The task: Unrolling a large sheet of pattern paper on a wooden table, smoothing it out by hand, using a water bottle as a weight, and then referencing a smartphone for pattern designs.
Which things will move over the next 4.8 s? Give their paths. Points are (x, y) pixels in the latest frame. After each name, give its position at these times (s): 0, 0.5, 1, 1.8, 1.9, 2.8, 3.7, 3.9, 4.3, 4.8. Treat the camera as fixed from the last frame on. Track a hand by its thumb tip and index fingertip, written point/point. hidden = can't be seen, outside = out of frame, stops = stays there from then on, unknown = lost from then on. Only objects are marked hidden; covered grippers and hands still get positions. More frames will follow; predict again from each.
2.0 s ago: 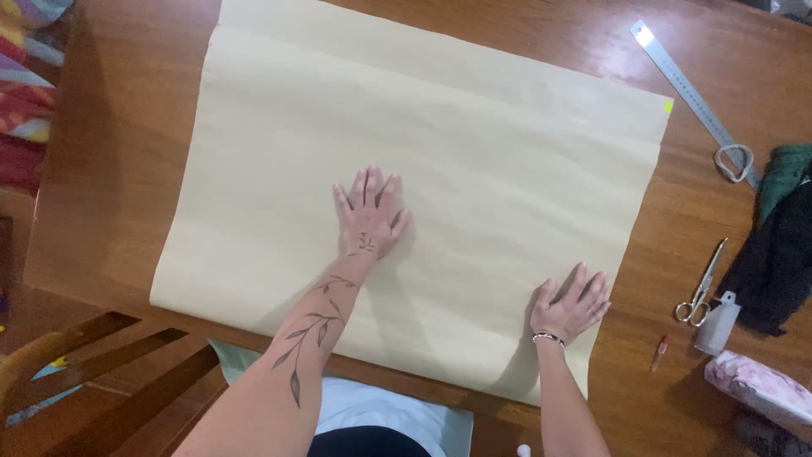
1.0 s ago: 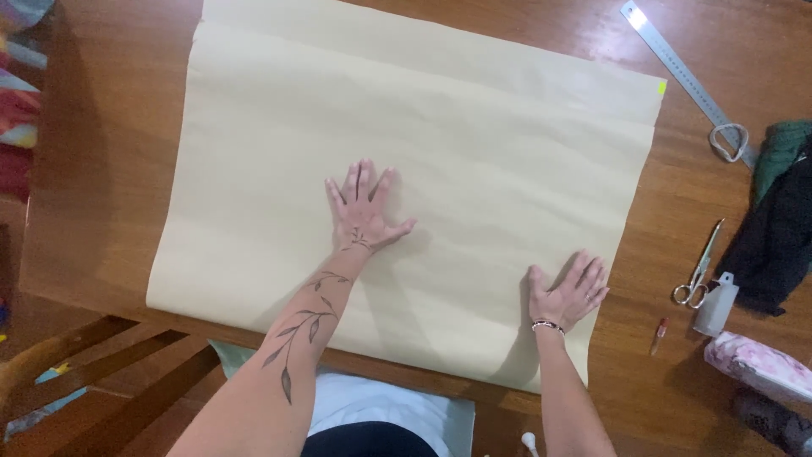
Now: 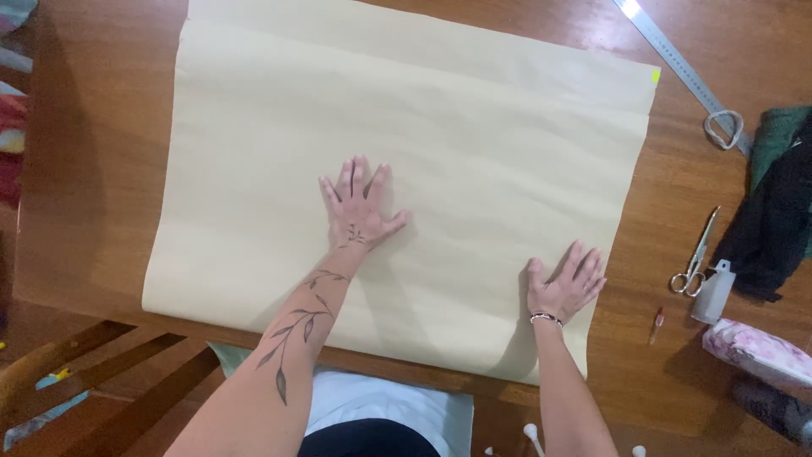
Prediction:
right hand: (534, 263)/(578, 243) (536, 263)/(578, 242) (537, 264)/(578, 243) (426, 192)/(441, 181) (386, 174)/(403, 147) (506, 176)/(529, 162) (515, 271)/(554, 262) (516, 271)/(553, 263) (518, 273)/(553, 264) (524, 275)/(557, 267)

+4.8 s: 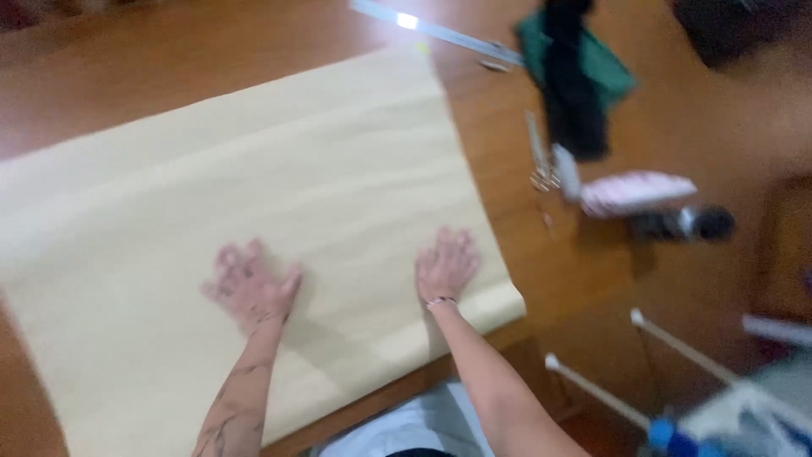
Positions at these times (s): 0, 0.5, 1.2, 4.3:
left hand: (299, 267)/(256, 243) (294, 270)/(252, 246) (292, 271)/(253, 245) (441, 448)/(454, 444)
right hand: (425, 251)/(444, 228) (426, 252)/(446, 227) (427, 254)/(447, 228) (643, 405)/(646, 368)

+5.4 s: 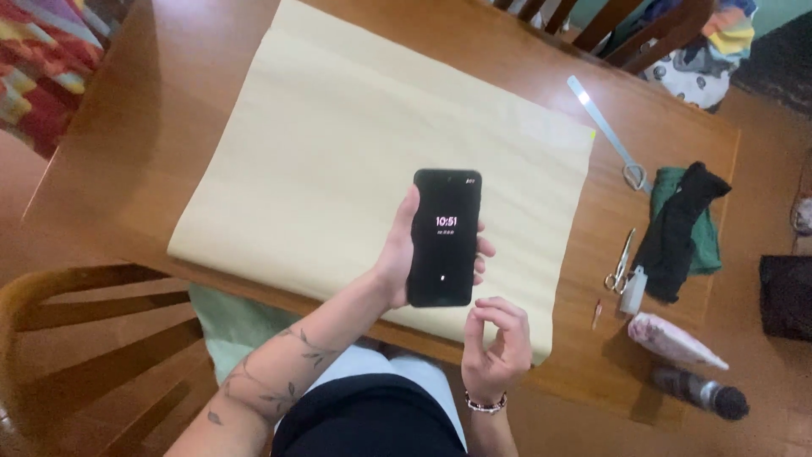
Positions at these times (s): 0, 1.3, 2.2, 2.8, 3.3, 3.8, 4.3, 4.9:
black smartphone: (444, 237) (500, 238) (490, 245) (498, 245) (499, 247) (503, 252) (499, 248) (488, 251)
left hand: (413, 184)/(479, 229) (474, 194)/(536, 226) (477, 195)/(522, 237) (491, 189)/(526, 235) (491, 198)/(520, 235) (520, 201)/(528, 231) (499, 201)/(507, 229) (434, 189)/(457, 200)
right hand: (478, 308)/(478, 310) (548, 256)/(551, 224) (529, 245)/(549, 203) (522, 253)/(534, 208) (484, 270)/(536, 213) (499, 252)/(521, 213) (527, 255)/(525, 212) (533, 261)/(499, 229)

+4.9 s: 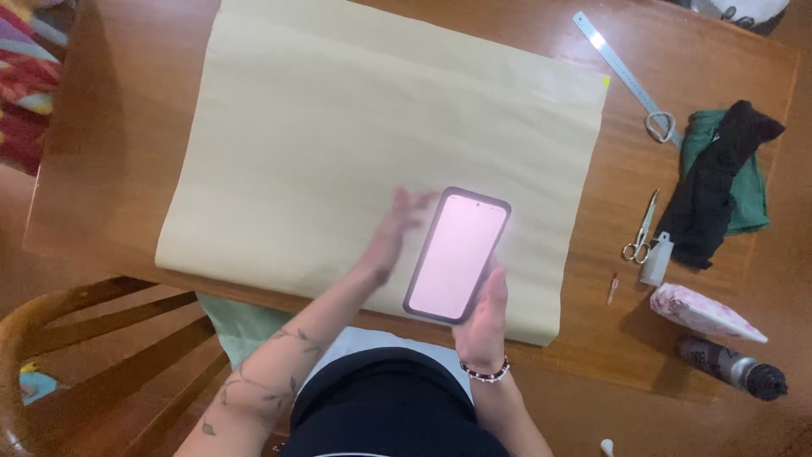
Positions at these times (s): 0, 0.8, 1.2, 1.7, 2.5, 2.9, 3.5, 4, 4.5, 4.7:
black smartphone: (457, 255) (461, 223) (464, 192) (464, 187) (447, 189) (445, 195) (442, 199) (452, 200) stops
left hand: (396, 187)/(432, 191) (331, 185)/(303, 164) stops
right hand: (504, 268)/(472, 226) (509, 236)/(473, 201) (514, 206)/(479, 174) (515, 204)/(482, 171) (445, 250)/(463, 183) (430, 253)/(460, 190) (436, 258)/(459, 193) (454, 256)/(470, 192) (466, 247)/(477, 187) (460, 252)/(473, 188)

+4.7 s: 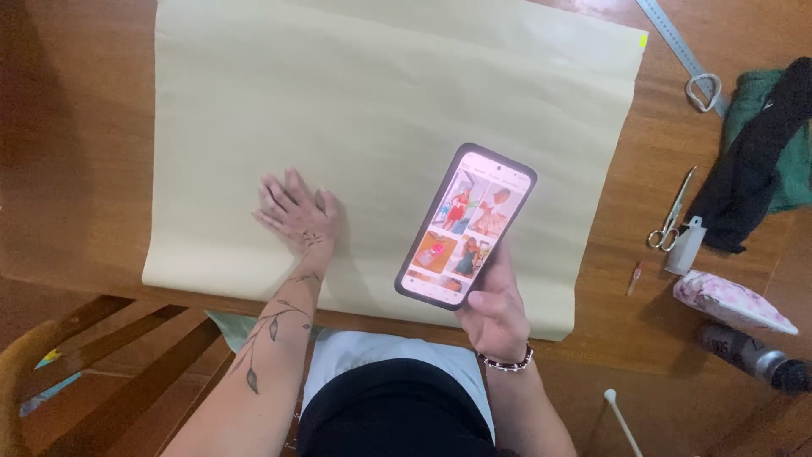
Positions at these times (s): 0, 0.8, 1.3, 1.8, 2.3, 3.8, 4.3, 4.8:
black smartphone: (466, 227) (464, 221) (461, 224) (459, 226) (461, 227) (463, 249) stops
right hand: (475, 298)/(488, 213) (464, 300)/(485, 212) (446, 298)/(480, 215) (459, 306)/(480, 216) (455, 306)/(480, 218) (468, 260)/(468, 221) (473, 267)/(472, 214) (479, 261)/(472, 210)

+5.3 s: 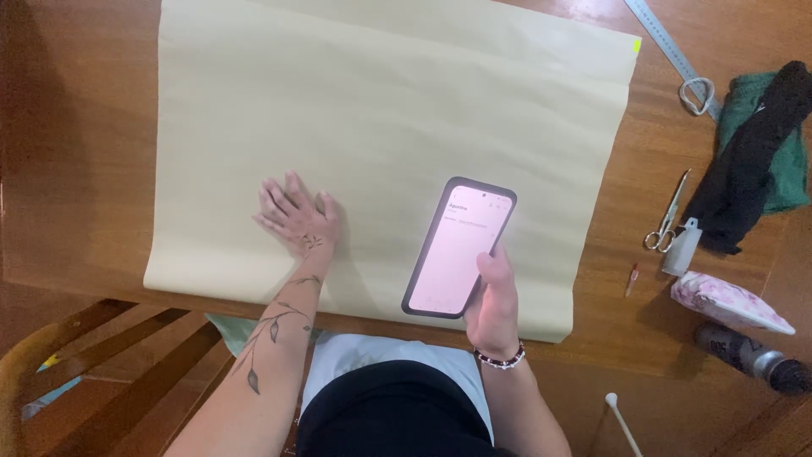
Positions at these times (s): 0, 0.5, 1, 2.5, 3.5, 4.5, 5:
black smartphone: (459, 248) (459, 247) (460, 238) (457, 235) (476, 235) (475, 247) (472, 245)
right hand: (481, 255)/(470, 207) (486, 251)/(476, 212) (457, 273)/(475, 210) (463, 273)/(469, 208) (451, 286)/(494, 203) (505, 247)/(475, 217) (508, 250)/(474, 219)

